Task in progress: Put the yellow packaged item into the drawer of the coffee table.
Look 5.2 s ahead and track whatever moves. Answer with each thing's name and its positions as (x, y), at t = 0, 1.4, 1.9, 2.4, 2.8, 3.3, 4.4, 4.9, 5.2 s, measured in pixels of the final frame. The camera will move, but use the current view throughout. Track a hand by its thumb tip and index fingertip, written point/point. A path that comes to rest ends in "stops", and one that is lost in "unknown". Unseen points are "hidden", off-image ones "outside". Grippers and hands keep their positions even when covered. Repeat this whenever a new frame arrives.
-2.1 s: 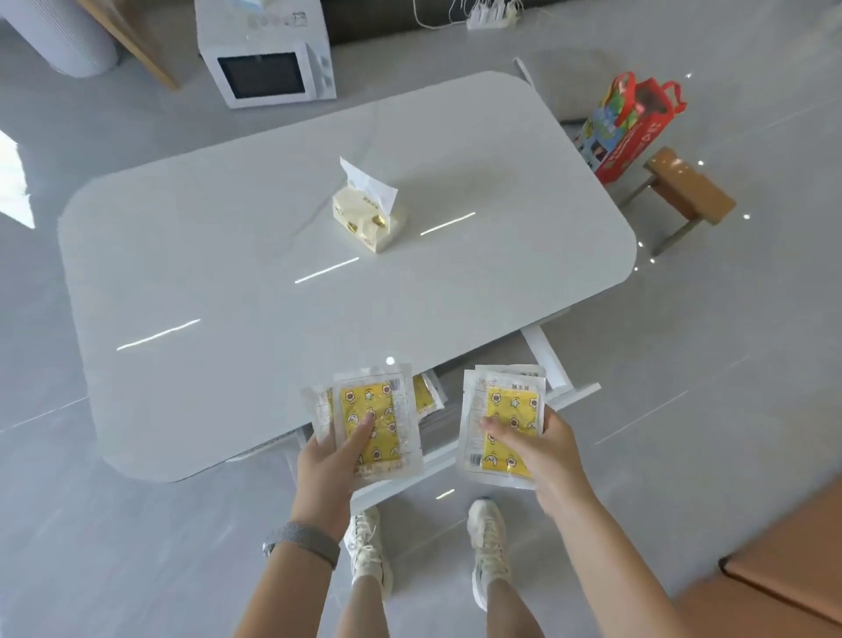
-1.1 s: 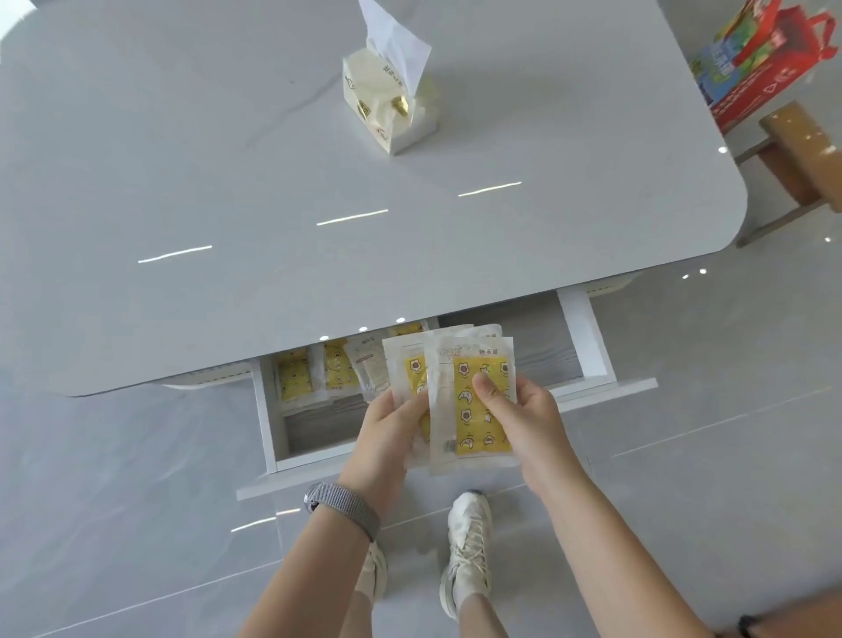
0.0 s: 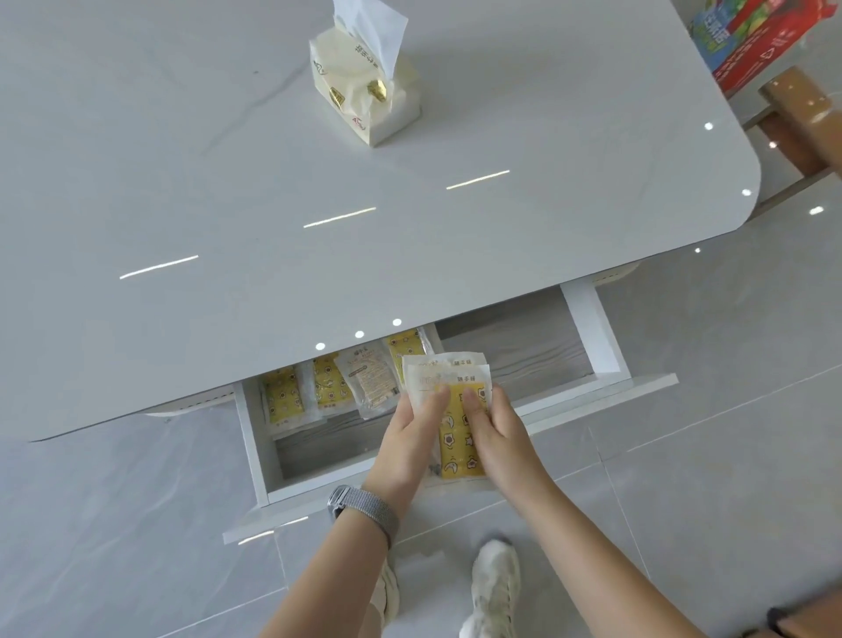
stack of yellow packets: (454, 418) (474, 344) (470, 349) (468, 346) (467, 349) (466, 353) (466, 370) stops
left hand: (444, 385)/(450, 378) (398, 399)/(385, 366) (391, 406)/(381, 353) (421, 400)/(414, 340) (436, 390)/(444, 361) (423, 377)/(414, 339) unknown
right hand: (464, 387)/(454, 389) (469, 317)/(478, 324) (465, 357)/(467, 336) (457, 341)/(473, 304) (455, 355)/(456, 310) (459, 341)/(463, 324) unknown

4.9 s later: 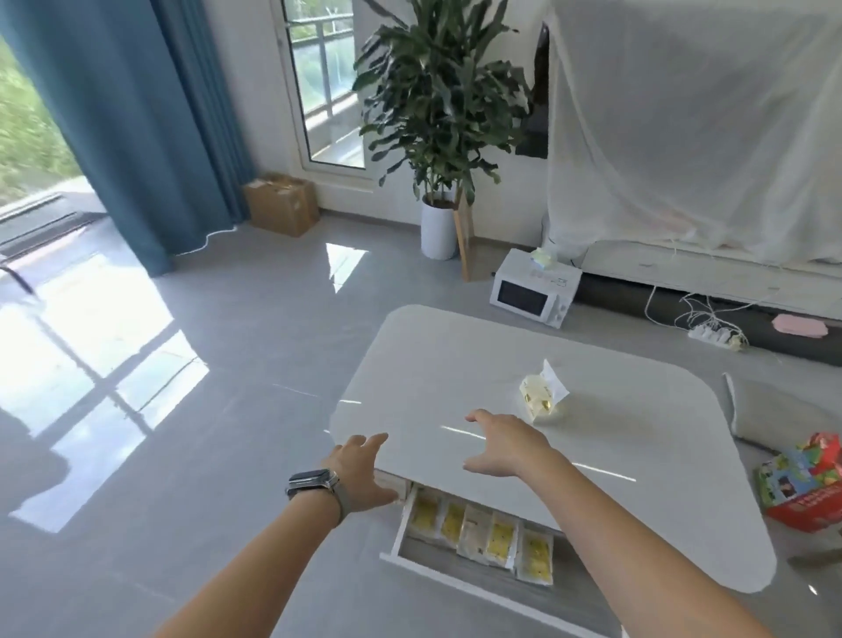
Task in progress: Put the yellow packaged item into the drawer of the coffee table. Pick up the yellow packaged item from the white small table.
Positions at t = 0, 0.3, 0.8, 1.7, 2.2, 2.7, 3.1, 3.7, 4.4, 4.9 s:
left hand: (397, 492)/(384, 430) (242, 512)/(223, 449) outside outside unknown
right hand: (464, 460)/(466, 414) (324, 456)/(323, 403) outside/(6, 463) outside outside unknown

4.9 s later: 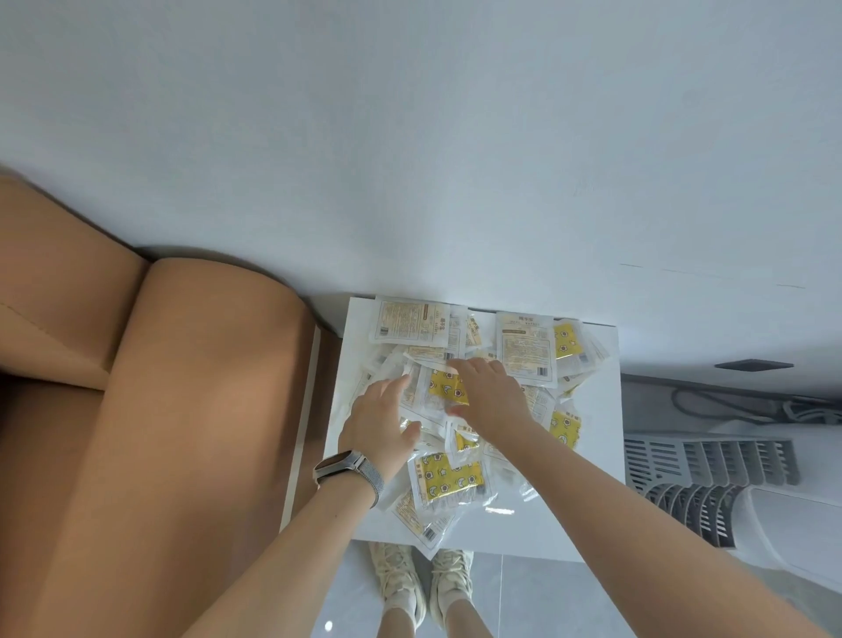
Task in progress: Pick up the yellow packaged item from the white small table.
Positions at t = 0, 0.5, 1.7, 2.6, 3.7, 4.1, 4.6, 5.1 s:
stack of yellow packets: (445, 387) (457, 394) (431, 390) (416, 373) (460, 369) (457, 370) (463, 360) (465, 365)
stack of yellow packets: (568, 341) (568, 341) (568, 341) (568, 341) (568, 341) (568, 341) (540, 350) (538, 356)
left hand: (418, 414)/(404, 366) (422, 416)/(408, 372) (446, 397)/(435, 385) (429, 376)/(421, 365) (468, 349)/(461, 348) (466, 367)/(452, 353) (472, 352)/(454, 338) (473, 356)/(460, 344)
right hand: (446, 404)/(448, 356) (453, 413)/(473, 366) (467, 369)/(457, 356) (521, 367)/(522, 328) (473, 362)/(476, 366) (499, 340)/(497, 357) (542, 355)/(537, 322) (545, 397)/(545, 345)

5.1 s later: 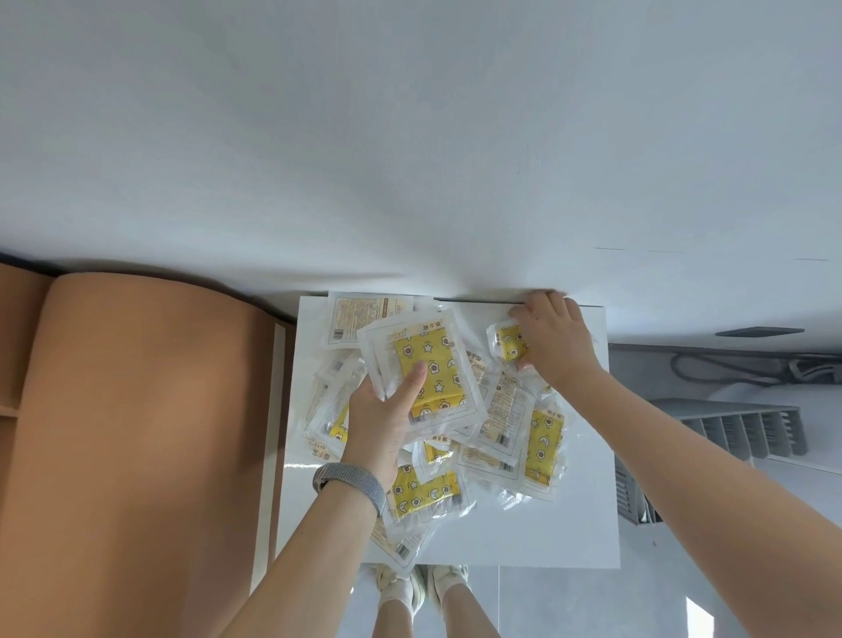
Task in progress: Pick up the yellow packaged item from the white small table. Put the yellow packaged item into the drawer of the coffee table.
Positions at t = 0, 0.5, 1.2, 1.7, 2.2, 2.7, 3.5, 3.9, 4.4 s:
stack of yellow packets: (424, 372) (422, 375) (432, 389) (437, 394) (439, 399) (741, 589) hidden hidden hidden
stack of yellow packets: (520, 342) (547, 345) (541, 364) (543, 367) (591, 378) hidden hidden hidden hidden
left hand: (430, 363)/(417, 348) (433, 359)/(414, 342) (442, 373)/(425, 355) (442, 381)/(431, 366) (453, 382)/(430, 359) unknown
right hand: (528, 390)/(526, 331) (542, 359)/(551, 345) (540, 382)/(536, 366) (574, 384)/(561, 380) (570, 384)/(593, 374) outside unknown

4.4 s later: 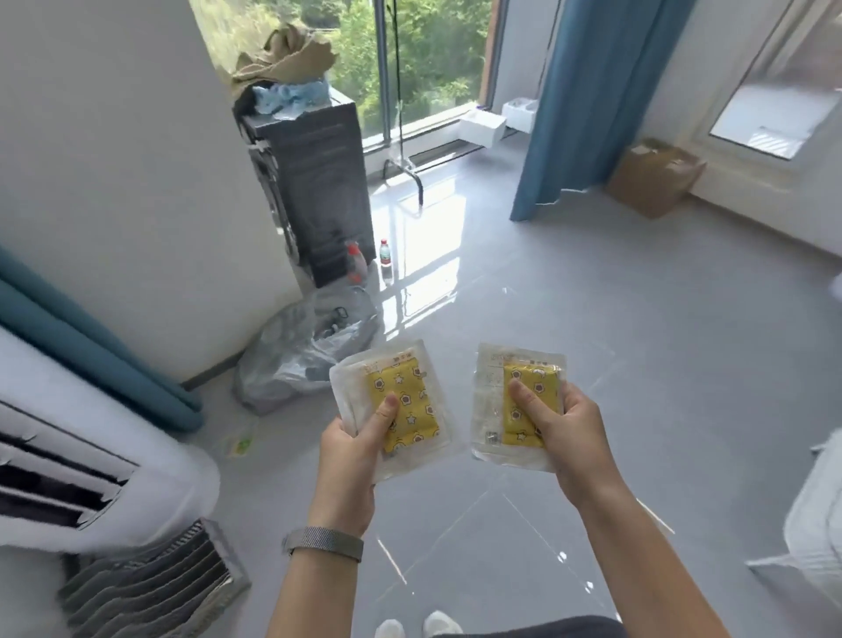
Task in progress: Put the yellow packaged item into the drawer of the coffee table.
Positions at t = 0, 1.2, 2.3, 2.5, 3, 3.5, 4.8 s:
stack of yellow packets: (397, 405) outside outside outside outside outside outside
stack of yellow packets: (522, 406) outside outside outside hidden hidden outside
left hand: (399, 401)/(401, 393) outside outside outside outside outside outside
right hand: (512, 383)/(513, 376) outside outside outside unknown

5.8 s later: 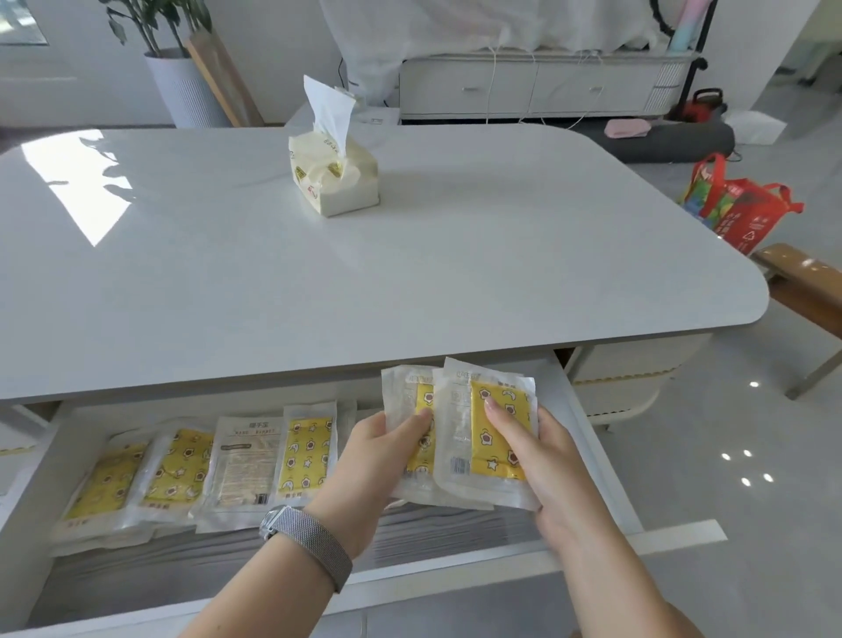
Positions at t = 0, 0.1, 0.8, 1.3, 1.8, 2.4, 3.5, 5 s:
stack of yellow packets: (491, 433) (492, 431) (439, 443) (438, 428) (457, 433) (456, 428) (457, 437) hidden
left hand: (430, 408)/(441, 416) (437, 409)/(443, 409) (425, 401)/(439, 399) (433, 399)/(429, 429) (402, 387)/(409, 435) (387, 445)/(380, 445) (379, 498)/(389, 501) unknown
right hand: (484, 399)/(479, 396) (486, 397)/(479, 394) (448, 405)/(437, 390) (442, 413)/(433, 405) (460, 410)/(457, 420) (458, 415)/(464, 435) (454, 423)/(472, 398) unknown

